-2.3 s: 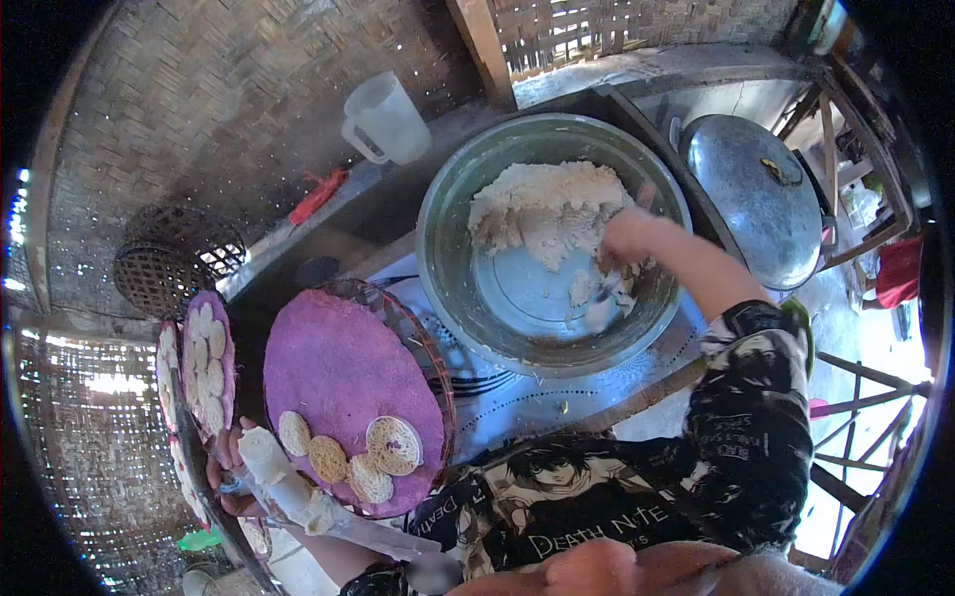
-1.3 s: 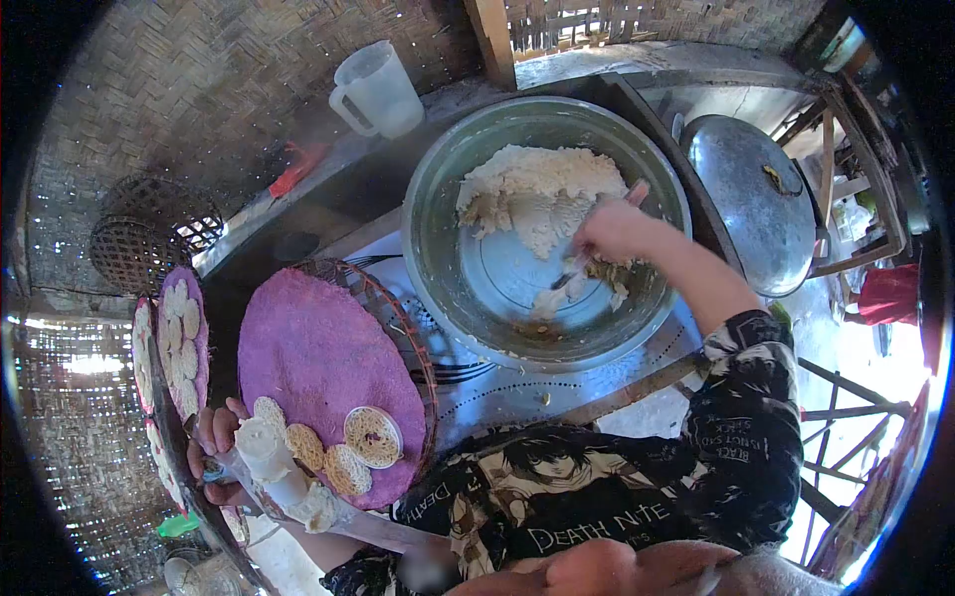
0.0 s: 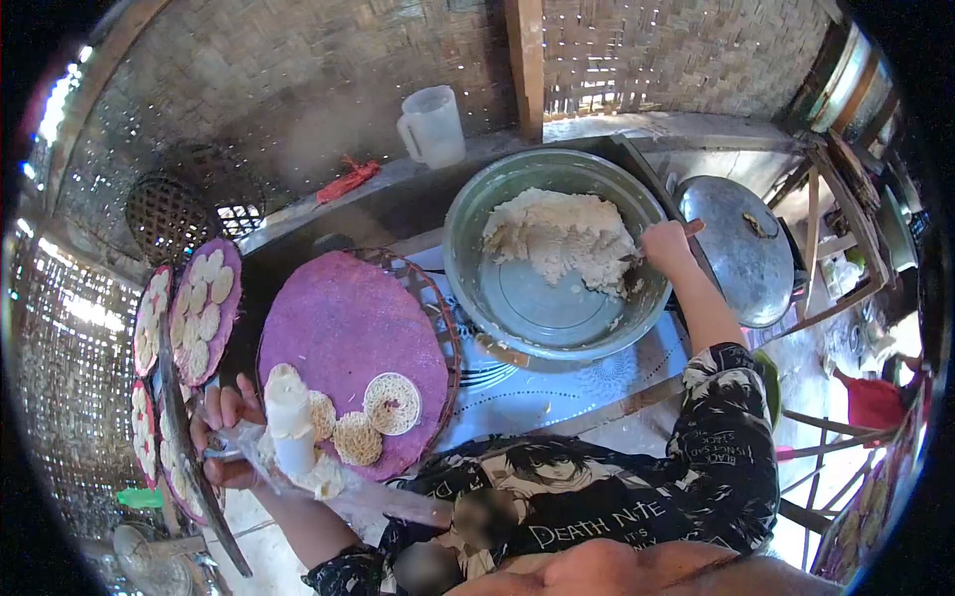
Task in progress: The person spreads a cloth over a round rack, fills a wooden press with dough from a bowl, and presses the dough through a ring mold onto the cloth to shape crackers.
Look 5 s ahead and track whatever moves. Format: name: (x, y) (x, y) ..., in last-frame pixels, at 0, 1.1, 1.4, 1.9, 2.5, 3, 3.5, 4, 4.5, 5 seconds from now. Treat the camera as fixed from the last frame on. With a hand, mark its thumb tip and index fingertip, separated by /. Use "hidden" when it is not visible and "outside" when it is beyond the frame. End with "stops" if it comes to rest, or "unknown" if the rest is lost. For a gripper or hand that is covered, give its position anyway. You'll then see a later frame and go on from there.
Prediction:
wooden press plunger with white piston: (316, 474) (293, 479) (307, 469) (325, 399) (348, 378) (349, 393) (347, 401) (289, 373) (221, 479) (227, 471)
wooden press base with metal cylinder: (187, 440) (294, 453) (342, 421) (312, 442) (351, 415) (351, 421) (348, 429) (267, 390) (253, 471) (263, 466)
wooden-handled spatula: (657, 247) (646, 268) stops
left hand: (213, 467)/(209, 448) (326, 476)/(325, 440) (379, 455)/(361, 422) (249, 484)/(229, 379) (237, 331)/(257, 333) (256, 338)/(276, 347) (247, 339)/(270, 342) (301, 409)/(282, 372) (221, 460)/(228, 428) (231, 454)/(232, 424)
right hand: (649, 249)/(653, 246) (351, 521)/(286, 485) (356, 517)/(308, 479) (397, 503)/(380, 453) (417, 412)/(431, 406) (405, 442)/(438, 440) (401, 453)/(429, 439) (333, 445)/(326, 396) (375, 455)/(351, 409) (402, 377)/(410, 369)

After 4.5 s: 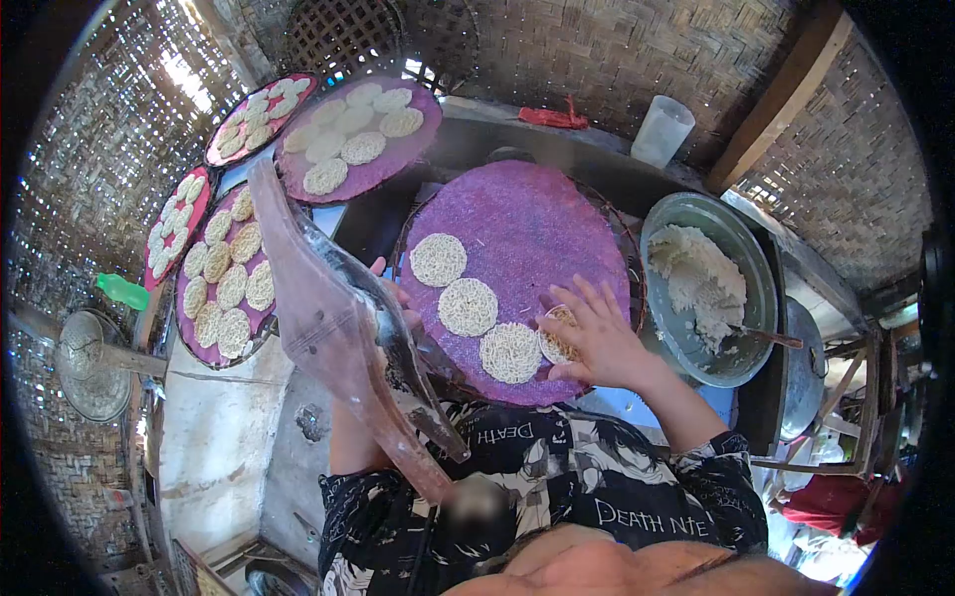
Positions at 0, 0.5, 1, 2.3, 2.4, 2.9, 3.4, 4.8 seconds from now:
wooden press plunger with white piston: (328, 325) (344, 318) (339, 315) (567, 242) (570, 250) (563, 247) (542, 229) (488, 228)
wooden press base with metal cylinder: (391, 335) (409, 335) (403, 330) (507, 271) (517, 281) (538, 279) (524, 255) (448, 229)
white ring mold: (561, 334) (568, 335) (574, 321) (520, 291) stops
left hand: (358, 301)/(377, 267) (379, 300)/(385, 265) (392, 296)/(389, 299) (420, 149)/(490, 121) (400, 108)/(487, 95) (429, 155)/(474, 152) (410, 139)/(453, 135) (492, 244)/(483, 224)
right hand: (552, 377)/(547, 321) (602, 317)/(609, 314) (604, 306)/(613, 307) (627, 274)/(568, 309) (631, 276)/(579, 320) (618, 260)/(599, 308) (589, 244)/(586, 281) (562, 268)/(556, 263)

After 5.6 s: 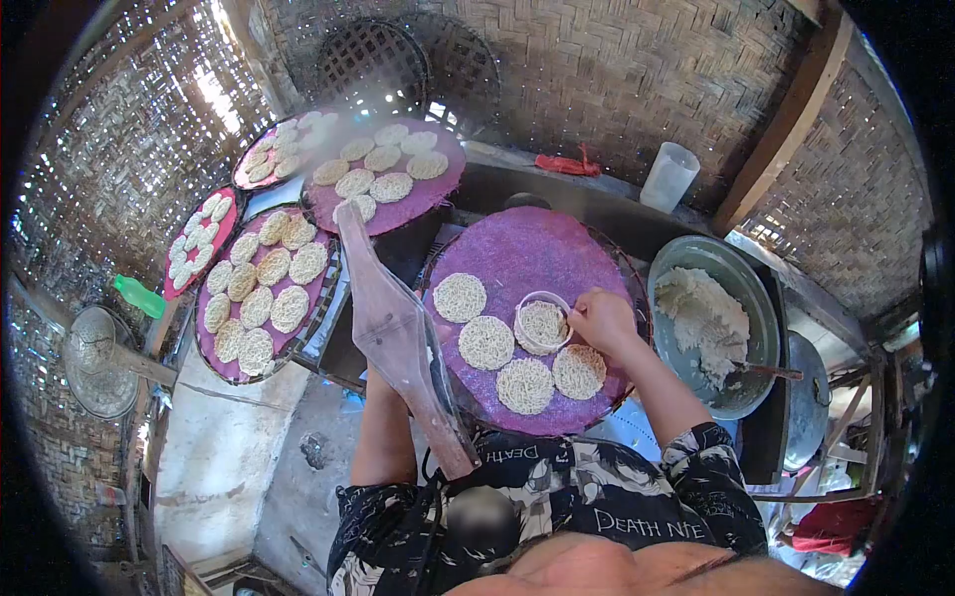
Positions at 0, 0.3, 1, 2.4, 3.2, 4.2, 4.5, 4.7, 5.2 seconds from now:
wooden press plunger with white piston: (395, 328) (394, 328) (385, 331) (416, 340) (721, 375) (792, 331) (755, 354) stops
wooden press base with metal cylinder: (439, 365) (438, 366) (428, 365) (456, 390) (666, 348) (754, 323) (727, 342) (753, 340) (752, 332)
white ring mold: (543, 320) (543, 321) (568, 314) (573, 370) stops
wooden-handled spatula: (767, 370) (767, 370) (767, 370) (767, 370) (767, 370) (789, 378) (775, 369) (771, 352) (789, 355)
left hand: (407, 310)/(416, 325) (409, 319)/(415, 309) (403, 324)/(413, 299) (440, 325)/(451, 307) (659, 361)/(662, 346) (770, 321)/(774, 297) (742, 345)/(730, 312) (769, 355)/(738, 328) (764, 352)/(734, 329)
right hand: (572, 319)/(579, 316) (572, 320)/(579, 315) (599, 315)/(605, 312) (621, 374)/(609, 378) (732, 350)/(757, 319) (773, 370)/(776, 360) (767, 372)/(766, 371) (764, 359)/(763, 359) (784, 360)/(784, 360)

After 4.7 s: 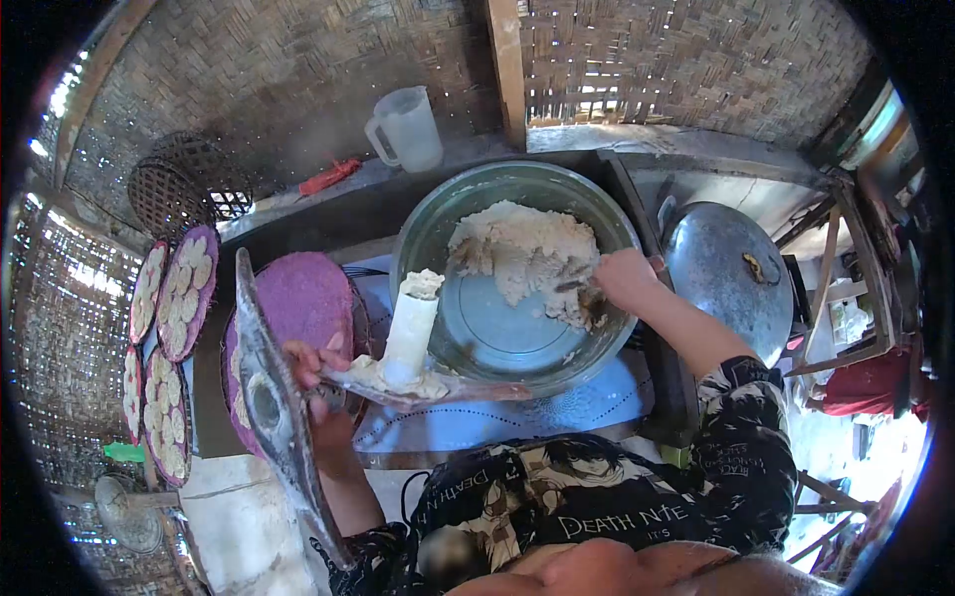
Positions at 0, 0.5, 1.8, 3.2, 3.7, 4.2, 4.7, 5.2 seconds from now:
wooden press plunger with white piston: (406, 377) (406, 373) (394, 385) (415, 391) (456, 376) (445, 371) (468, 378) (471, 364)
wooden press base with metal cylinder: (275, 405) (273, 394) (279, 395) (355, 358) (435, 344) (428, 317) (470, 308) (428, 295)
wooden-handled spatula: (609, 276) (636, 275) (606, 280) (591, 316) (560, 264) (537, 289) (603, 247) (569, 234)
left hand: (326, 410)/(309, 371) (324, 404)/(304, 375) (333, 409)/(317, 386) (379, 347)/(367, 318) (449, 341)/(439, 301) (430, 303)/(421, 284) (470, 301)/(452, 290) (431, 261)/(451, 250)
right hand: (609, 285)/(610, 283) (637, 278)/(639, 278) (618, 272)/(620, 270) (624, 317)/(617, 302) (593, 283)/(571, 251) (555, 313)/(535, 300) (555, 304)/(536, 290) (586, 246)/(589, 223)

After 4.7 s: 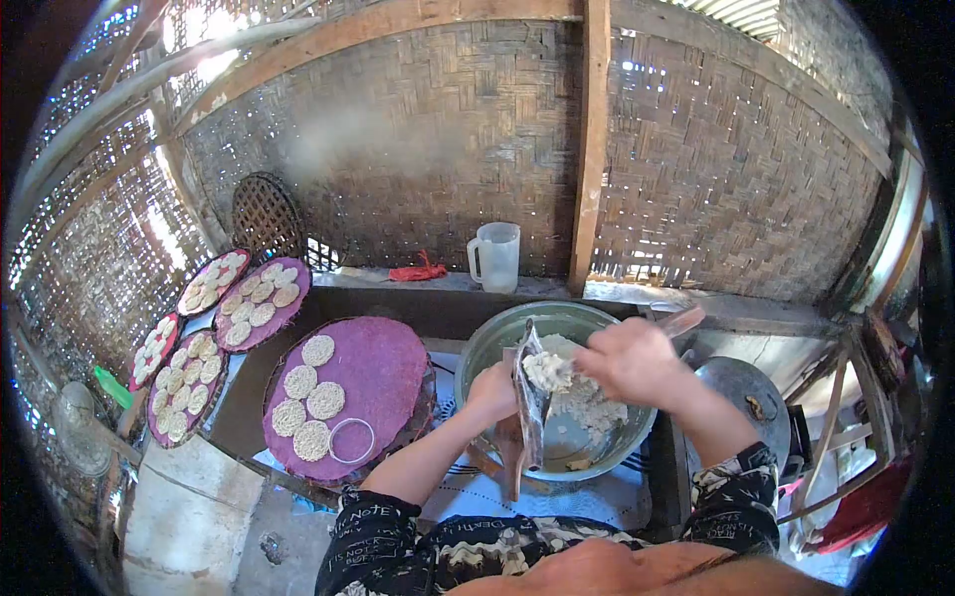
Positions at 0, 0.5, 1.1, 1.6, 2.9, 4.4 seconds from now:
wooden press plunger with white piston: (512, 444) (513, 438) (513, 457) (518, 448) (550, 407) (547, 410)
wooden press base with metal cylinder: (528, 390) (496, 377) (517, 395) (512, 390) (520, 355) (507, 352)
wooden-handled spatula: (634, 343) (614, 339) (617, 337) (615, 330) (601, 380) (591, 377)
left hand: (531, 384)/(517, 377) (507, 352)/(523, 348) (522, 388)/(525, 377) (527, 377)/(525, 374) (512, 334)/(522, 325) (539, 360)/(537, 337)
right hand: (601, 374)/(592, 361) (623, 346)/(627, 331) (577, 369)/(580, 358) (609, 346)/(608, 332) (598, 388)/(604, 375) (612, 394)/(615, 383)

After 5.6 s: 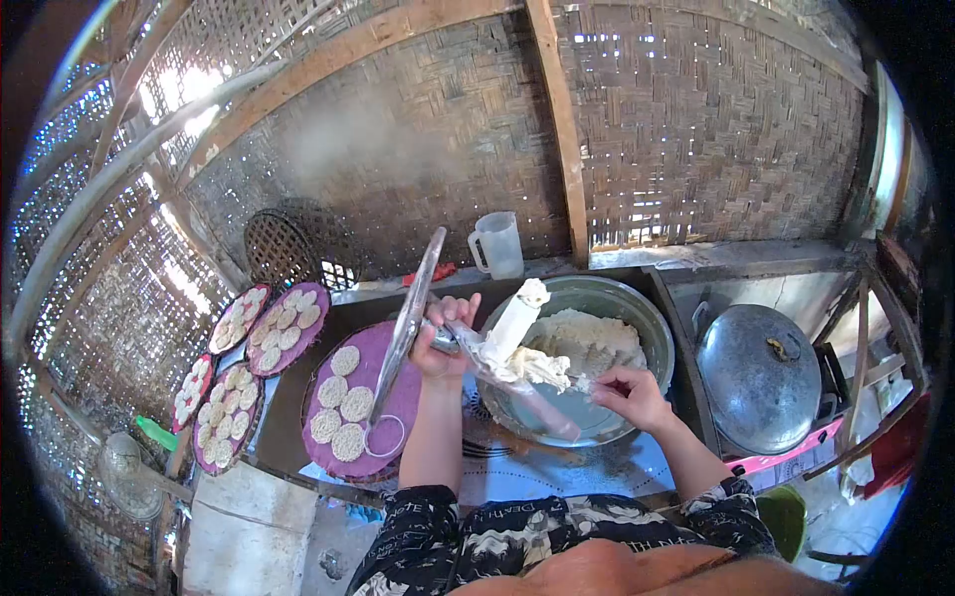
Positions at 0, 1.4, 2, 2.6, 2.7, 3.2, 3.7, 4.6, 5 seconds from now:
wooden press plunger with white piston: (500, 362) (451, 462) (423, 393) (351, 401) (344, 387) (311, 385) (358, 386) (351, 400) (351, 403)
wooden press base with metal cylinder: (409, 328) (330, 420) (373, 421) (364, 417) (354, 412) (305, 428) (353, 416) (349, 420) (346, 421)
wooden-handled spatula: (585, 384) (614, 404) (614, 404) (614, 404) (614, 404) (614, 404) (614, 404) (614, 404) hidden
left hand: (429, 332)/(439, 326) (374, 457)/(372, 417) (399, 441)/(391, 419) (396, 441)/(384, 414) (379, 428)/(370, 408) (248, 402)/(241, 340) (285, 378)/(303, 361) (286, 382)/(305, 375) (279, 383)/(300, 377)
right hand: (595, 398)/(595, 387) (499, 410)/(433, 452) (424, 434)/(430, 360) (376, 474)/(357, 394) (364, 451)/(359, 380) (373, 385)/(380, 437) (387, 380)/(411, 416) (373, 398)/(401, 413) (378, 409)/(398, 416)

